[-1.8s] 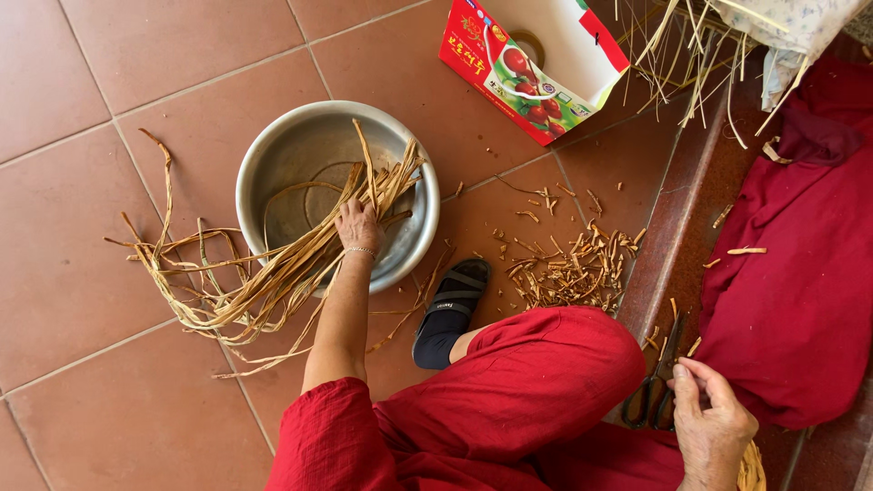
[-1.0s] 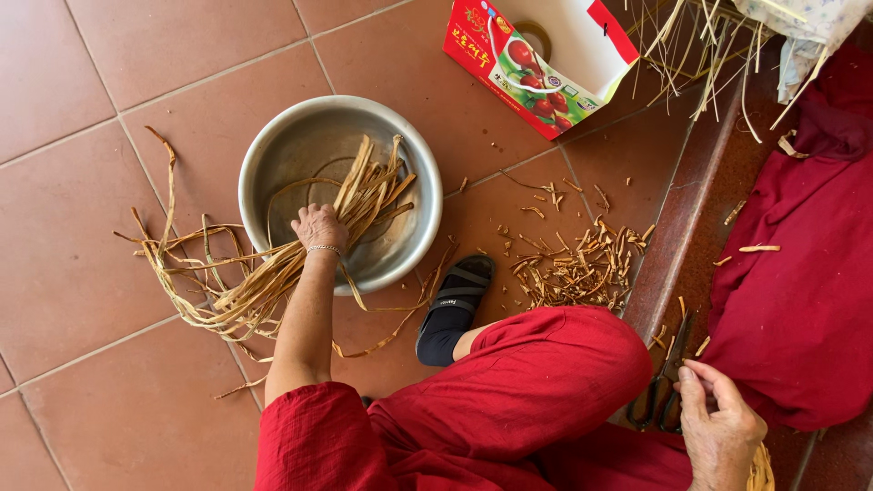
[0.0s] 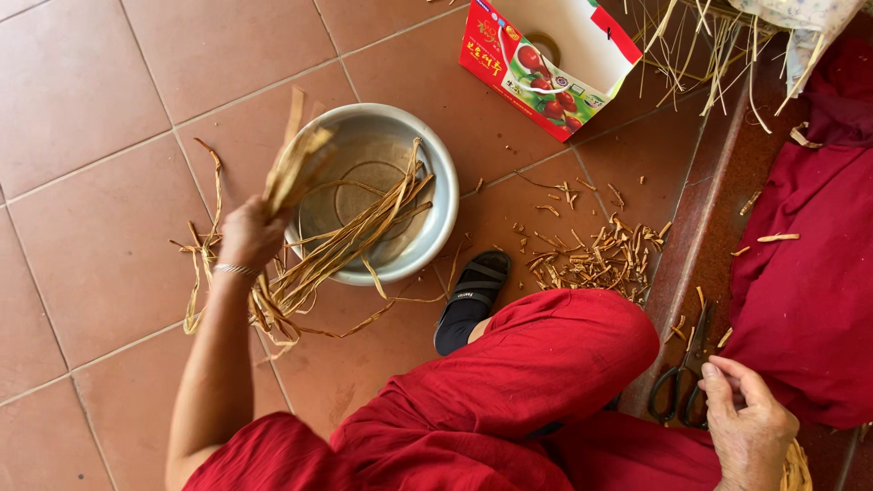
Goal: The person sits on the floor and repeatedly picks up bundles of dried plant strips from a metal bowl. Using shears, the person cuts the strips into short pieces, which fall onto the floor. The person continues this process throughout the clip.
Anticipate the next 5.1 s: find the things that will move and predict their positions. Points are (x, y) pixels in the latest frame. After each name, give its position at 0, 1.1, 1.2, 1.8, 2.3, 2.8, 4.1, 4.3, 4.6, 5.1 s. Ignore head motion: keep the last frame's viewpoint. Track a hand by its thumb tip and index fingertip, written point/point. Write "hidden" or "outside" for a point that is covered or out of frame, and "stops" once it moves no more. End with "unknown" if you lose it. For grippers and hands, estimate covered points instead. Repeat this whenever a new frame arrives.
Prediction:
bundle of dried plant strips: (273, 205) (851, 373) (812, 385) (781, 389) (773, 381) (764, 397) (754, 386) (737, 380) (697, 358) (692, 315)
left hand: (296, 204)/(275, 214) (826, 378)/(804, 385) (799, 392)/(781, 398) (777, 400)/(754, 416) (790, 396)/(769, 396) (786, 407)/(758, 410) (740, 438)/(734, 375) (725, 420)/(742, 374) (741, 379)/(740, 372) (759, 300)/(754, 310)
right hand: (710, 367)/(715, 363) outside outside/(851, 388) outside/(853, 402) (855, 404)/(838, 381) outside (786, 380)/(782, 360) (747, 377)/(775, 359) (813, 414)/(814, 371) (703, 422)/(742, 407)

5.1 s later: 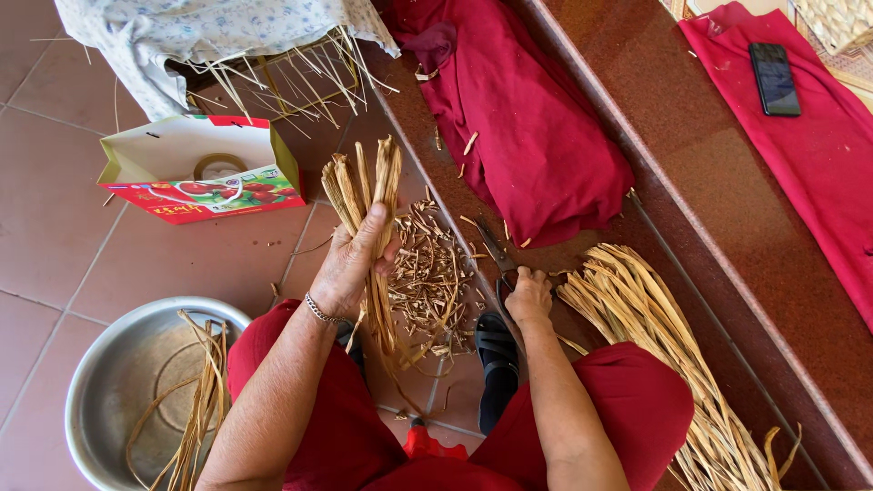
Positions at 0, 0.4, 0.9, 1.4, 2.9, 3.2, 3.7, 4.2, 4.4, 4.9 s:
bundle of dried plant strips: (368, 252) (385, 234) (392, 233) (398, 241) (416, 236) (413, 233) (407, 236) (422, 236) (421, 236) (415, 232)
large black-handled shears: (502, 267) (499, 262) (482, 242) (489, 257) (496, 270) (496, 273) (483, 271) (493, 265) (500, 264) (475, 269)
left hand: (381, 209)/(402, 212) (407, 207)/(418, 212) (421, 203)/(423, 208) (427, 207)/(427, 207) (443, 204)/(443, 202) (434, 197)/(443, 199) (434, 202)/(437, 201) (452, 217)/(454, 215) (450, 214)/(452, 213) (422, 192)/(436, 198)
right hand: (506, 288)/(517, 255) (503, 278)/(518, 248) (485, 227)/(488, 214) (499, 243)/(476, 230) (502, 269)/(472, 266) (505, 282)/(468, 256) (488, 270)/(461, 257) (495, 264)/(466, 259) (504, 267)/(471, 257) (480, 270)/(455, 262)

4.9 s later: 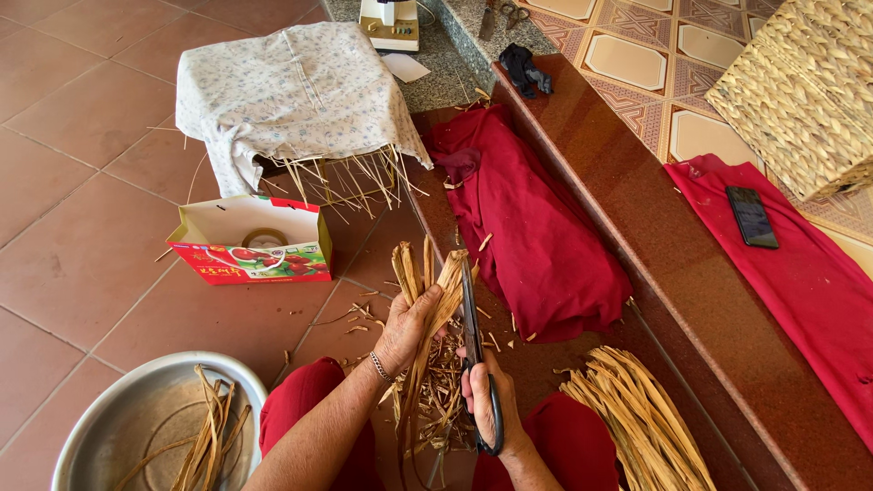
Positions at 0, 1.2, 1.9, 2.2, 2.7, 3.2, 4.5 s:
large black-handled shears: (475, 355) (481, 356) (474, 355) (477, 354) (488, 353) (491, 355) (513, 351)
left hand: (436, 287)/(448, 293) (450, 296)/(458, 303) (440, 283)/(454, 290) (436, 281)/(452, 291) (454, 297)/(461, 297) (455, 299)/(463, 306) (453, 307)/(457, 312)
right hand: (480, 361)/(459, 353) (491, 369)/(464, 349) (479, 363)/(462, 351) (482, 363)/(464, 351) (494, 357)/(476, 344) (494, 360)/(475, 355) (528, 364)/(492, 348)

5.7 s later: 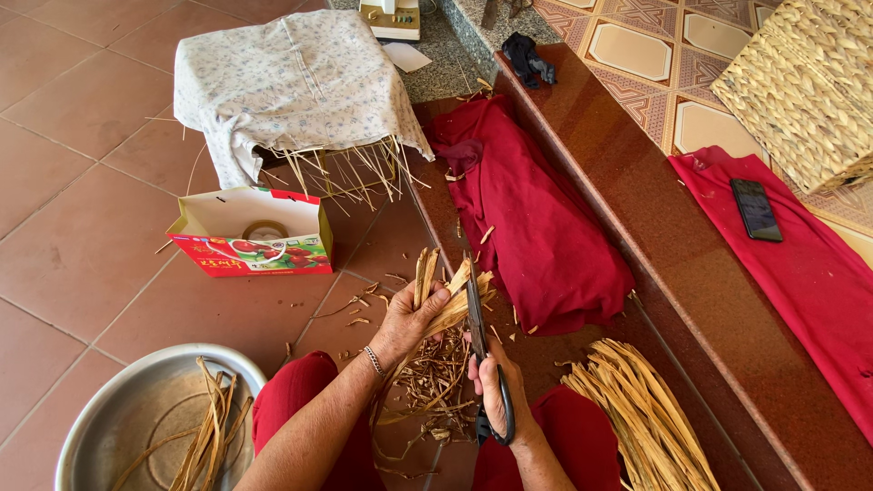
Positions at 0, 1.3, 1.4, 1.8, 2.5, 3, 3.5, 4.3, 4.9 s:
left hand: (445, 291)/(449, 295) (438, 287)/(446, 288) (442, 291)/(450, 294) (450, 301)/(456, 309) (446, 296)/(442, 302) (448, 297)/(445, 302) (445, 307)/(441, 311) (447, 308)/(443, 314) (429, 290)/(432, 290)
right hand: (490, 356)/(469, 333) (481, 356)/(462, 337) (480, 356)/(462, 336) (483, 352)/(465, 340) (483, 352)/(466, 331) (481, 352)/(460, 348) (480, 351)/(458, 342) (511, 349)/(469, 340) (478, 358)/(458, 339)

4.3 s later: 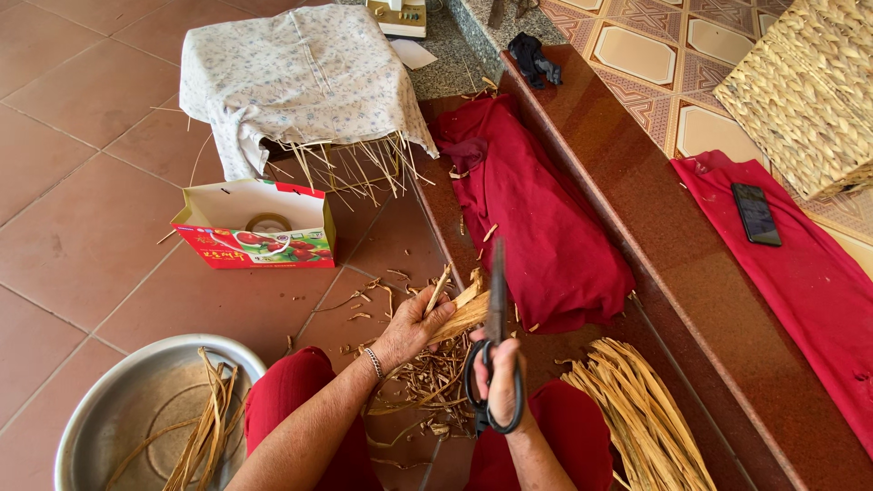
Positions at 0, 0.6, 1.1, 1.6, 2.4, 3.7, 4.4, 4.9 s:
bundle of dried plant strips: (445, 319) (438, 300) (443, 301) (430, 303) (348, 298) (312, 335) (403, 334) (478, 373)
large black-handled shears: (495, 338) (473, 344) (472, 338) (509, 327) (512, 343) (523, 356) stops
left hand: (452, 303)/(448, 309) (435, 284)/(438, 285) (443, 292)/(437, 290) (437, 289)/(434, 276) (365, 277)/(369, 275) (170, 259)/(197, 261) (245, 273)/(198, 273) (448, 402)/(457, 329)
right hand: (516, 344)/(473, 336) (483, 353)/(462, 334) (478, 346)/(462, 335) (517, 331)/(487, 324) (505, 349)/(519, 323) (444, 380)/(430, 381) (499, 355)/(498, 345) (456, 385)/(446, 377)

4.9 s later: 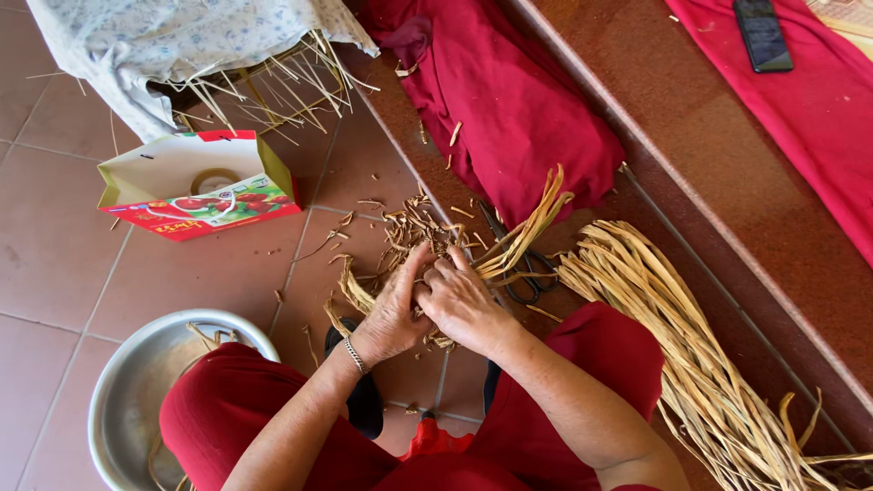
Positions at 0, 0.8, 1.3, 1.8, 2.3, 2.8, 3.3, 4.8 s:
bundle of dried plant strips: (457, 280) (364, 230) (320, 211) (291, 212) (288, 239) (273, 236) (295, 246) (318, 265)
large black-handled shears: (516, 267) (517, 255) (503, 244) (461, 288) (416, 301) (427, 305) (467, 278) (448, 279)
left hand: (430, 315)/(421, 239) (351, 231)/(352, 253) (338, 207)/(339, 213) (305, 208)/(315, 216) (294, 236)/(305, 244) (280, 233)/(296, 238) (301, 252)/(303, 259) (310, 268)/(314, 289)
right hand: (439, 296)/(427, 290) (511, 249)/(523, 244) (505, 265)/(518, 239) (470, 278)/(440, 281) (435, 283)/(388, 297) (434, 299)/(409, 290) (477, 282)/(444, 266) (458, 286)/(430, 272)

